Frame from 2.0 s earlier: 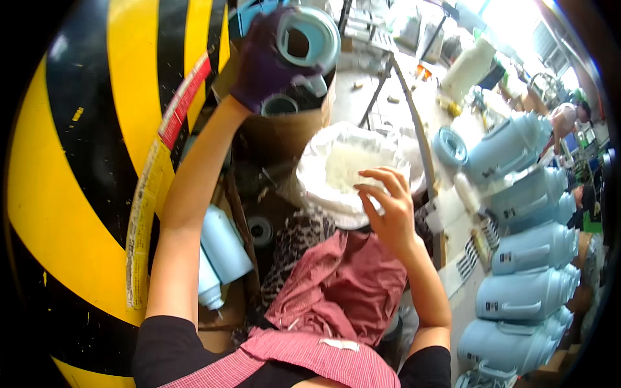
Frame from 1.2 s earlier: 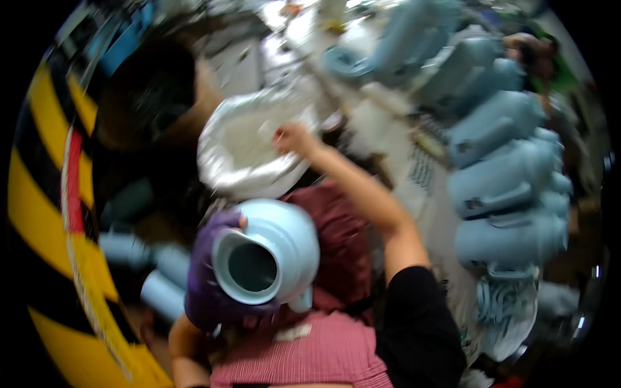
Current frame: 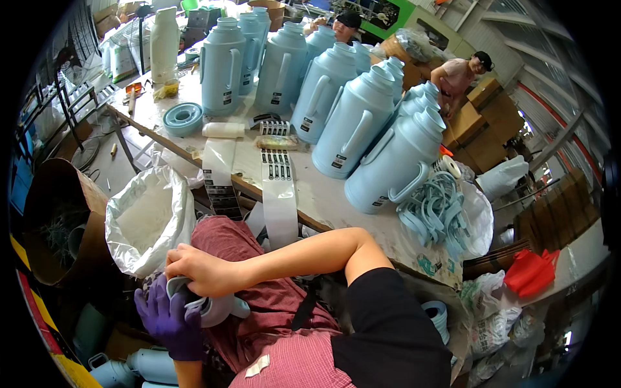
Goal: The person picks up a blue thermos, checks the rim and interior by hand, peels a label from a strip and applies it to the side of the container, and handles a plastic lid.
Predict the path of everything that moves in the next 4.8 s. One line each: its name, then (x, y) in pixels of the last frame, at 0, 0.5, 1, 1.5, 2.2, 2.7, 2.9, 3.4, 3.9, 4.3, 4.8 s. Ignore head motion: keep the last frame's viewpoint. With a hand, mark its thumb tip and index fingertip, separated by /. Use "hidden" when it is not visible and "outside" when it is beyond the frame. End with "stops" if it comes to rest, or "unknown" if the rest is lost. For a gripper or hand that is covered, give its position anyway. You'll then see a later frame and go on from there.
light blue thermos shell: (209, 303) (206, 300) (208, 298) (208, 293) (199, 283) (173, 296) (190, 297) (186, 295) (192, 288) (173, 297) (207, 295)
translucent white sealing ring: hidden hidden hidden hidden (196, 280) (225, 324) (205, 299) (197, 291) (196, 275) (177, 296) hidden
roll strip of square black labels: (219, 170) (219, 170) (219, 170) (219, 170) (219, 170) (219, 170) (219, 170) (219, 170) (219, 170) (219, 170) (241, 173)
left hand: (199, 305)/(174, 289) (191, 300)/(173, 292) (212, 300)/(180, 286) (214, 302)/(186, 294) (216, 296)/(186, 289) (203, 314)/(204, 317) (205, 305)/(193, 303) (220, 297)/(182, 287) (220, 289)/(185, 288) (207, 311)/(181, 311) (172, 243)/(162, 226)
right hand: (190, 283)/(169, 282) (184, 290)/(172, 281) (198, 286)/(194, 280) (211, 296)/(209, 291) (218, 298)/(211, 288) (231, 326)/(188, 290) (204, 280)/(179, 262) (201, 286)/(186, 275) (201, 272)/(202, 265) (195, 277)/(182, 279) (233, 122)/(231, 113)

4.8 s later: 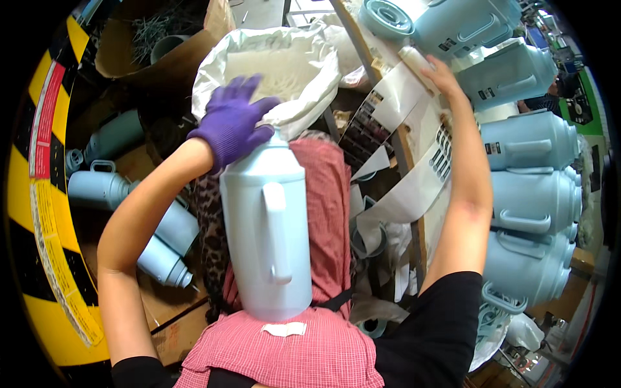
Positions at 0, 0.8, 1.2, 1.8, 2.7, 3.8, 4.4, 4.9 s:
light blue thermos shell: (267, 228) (266, 194) (266, 194) (258, 216) (258, 209) (260, 219) stops
left hand: (268, 126)/(271, 100) (377, 109)/(362, 123) (362, 97)/(366, 89) (271, 311)/(248, 271) (268, 293)/(283, 292) (245, 104)/(237, 106) (196, 142)/(201, 124) (173, 197)/(180, 183)
right hand: (421, 62)/(425, 53) (401, 83)/(401, 80) (396, 73)/(401, 61) (395, 95)/(394, 88) (334, 252)/(341, 245) (424, 140)/(426, 134) (427, 146)/(430, 140) (427, 146)/(429, 140)

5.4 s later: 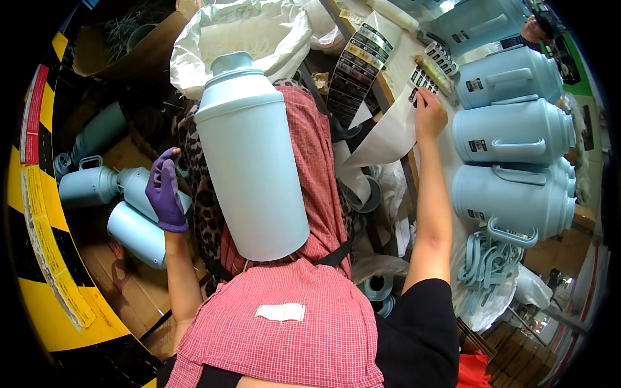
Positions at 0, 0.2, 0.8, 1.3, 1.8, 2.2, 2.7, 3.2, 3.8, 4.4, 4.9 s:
light blue thermos shell: (250, 160) (250, 160) (250, 160) (250, 160) (250, 160) (249, 162) (252, 162) (248, 164) (253, 171) (227, 172) (242, 110)
narrow black logo label: hidden hidden hidden (418, 100) (288, 157) (251, 131) (251, 133) (245, 135) (249, 132) hidden hidden
round light blue plastic lid: hidden hidden hidden hidden hidden hidden hidden hidden hidden (382, 304) (422, 279)
left hand: (166, 162)/(172, 150) (170, 164)/(175, 153) (175, 164)/(180, 154) (174, 170)/(179, 160) (195, 166)/(211, 142) (237, 135)/(227, 136) (233, 133)/(223, 137) (218, 138)/(184, 110) (281, 269)/(278, 249) (187, 65)/(213, 48) (148, 124)/(156, 104)
right hand: (417, 93)/(419, 89) (416, 92)/(418, 88) (415, 89)/(418, 87) (421, 94)/(422, 92) (308, 153)/(311, 149) (266, 132)/(270, 132) (262, 132)/(269, 131) (262, 114)/(296, 73) (278, 109)/(278, 85) (381, 290)/(380, 294) (466, 286)/(454, 271)

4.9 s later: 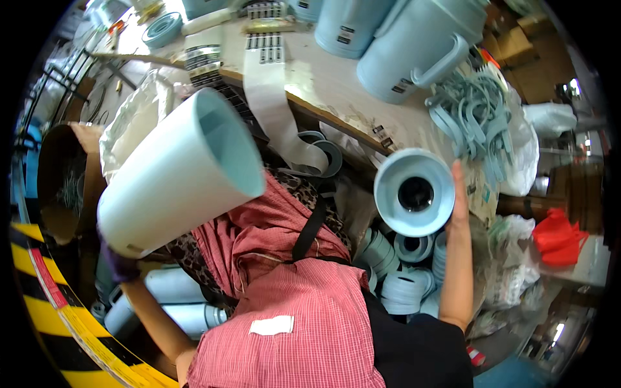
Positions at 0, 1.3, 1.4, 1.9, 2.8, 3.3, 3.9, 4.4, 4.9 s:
light blue thermos shell: (180, 175) (181, 202) (161, 221) (183, 225) (189, 205) (152, 230) (139, 258) (214, 257) (237, 244)
light blue thermos with carry handle: (419, 47) (419, 47) (419, 47) (409, 9) outside stops
square black label: hidden (257, 96) (243, 145) hidden hidden hidden hidden hidden hidden
round light blue plastic lid: (414, 192) (303, 123) (285, 159) (280, 210) (258, 200) hidden hidden hidden hidden
light blue plastic carry handle: hidden hidden hidden hidden (488, 92) (532, 35) (136, 113) (146, 161) (165, 164)
left hand: (123, 228)/(121, 213) (130, 290)/(107, 271) (117, 343)/(91, 314) (64, 273)/(62, 224) (136, 267)/(107, 189) (161, 309)/(100, 283) (215, 292)/(123, 269) (115, 316)/(97, 260) (151, 231)/(160, 208)
right hand: (462, 164)/(440, 160) (349, 113)/(331, 116) (359, 128)/(372, 112) (360, 42)/(410, 51) (468, 94)/(473, 97) (501, 49)/(518, 59) (213, 129)/(186, 139) (221, 149)/(207, 167) (243, 138)/(240, 149)

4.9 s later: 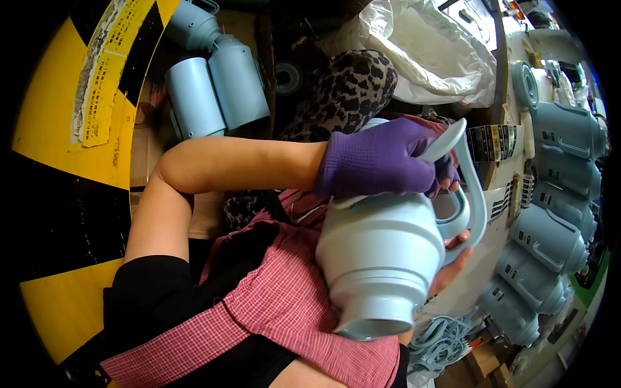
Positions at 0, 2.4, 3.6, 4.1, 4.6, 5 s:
light blue thermos shell: (380, 242) (521, 307) (525, 284) stops
light blue thermos shell: (238, 82) (252, 81) (364, 131) (319, 294) hidden hidden
thin plastic sprue stick: hidden hidden (496, 196) (410, 227) hidden hidden
left hand: (431, 191)/(445, 189) (246, 114)/(259, 113) (279, 27)/(299, 33) (329, 217)/(473, 75) unknown
right hand: (474, 249)/(461, 234) (507, 300)/(504, 308) (432, 276)/(507, 205) (367, 245)/(382, 166) unknown

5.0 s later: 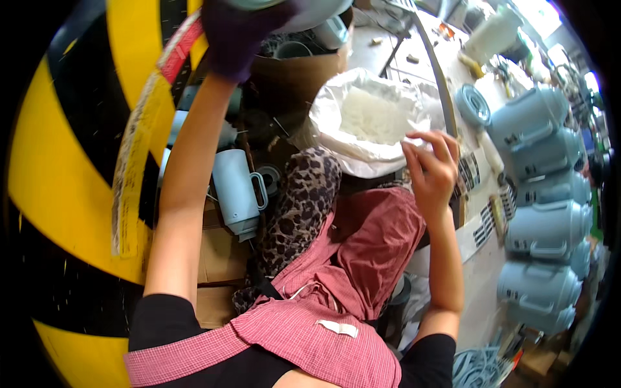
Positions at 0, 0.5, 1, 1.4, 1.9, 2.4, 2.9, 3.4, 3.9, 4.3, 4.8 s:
light blue thermos shell: (296, 15) (309, 212) (377, 222) (380, 221) (369, 236) (373, 237) (379, 238) (377, 230) (379, 238) (343, 190) (352, 203)
translucent white sealing ring: hidden hidden hidden (382, 131) (404, 213) (379, 242) (382, 238) (376, 229) (376, 237) hidden hidden
roll strip of square black labels: (468, 173) (468, 173) (468, 173) (468, 173) (468, 173) (468, 173) (468, 173) (468, 173) (468, 173) (468, 173) (454, 177)
left hand: (287, 9)/outside (274, 198)/(242, 150) (378, 269)/(377, 223) (376, 276)/(380, 225) (365, 213)/(381, 190) (367, 257)/(350, 237) (379, 271)/(369, 223) (382, 264)/(375, 220) (370, 263)/(364, 244) (331, 89)/(343, 91) (377, 114)/(375, 108)
right hand: (405, 146)/(406, 143) (368, 134)/(368, 133) (373, 129)/(376, 130) (387, 128)/(386, 129) (427, 216)/(421, 189) (388, 240)/(387, 225) (387, 261)/(389, 249) (389, 233)/(389, 224) (386, 260)/(382, 251) (473, 183)/(490, 179) (471, 176)/(484, 172)

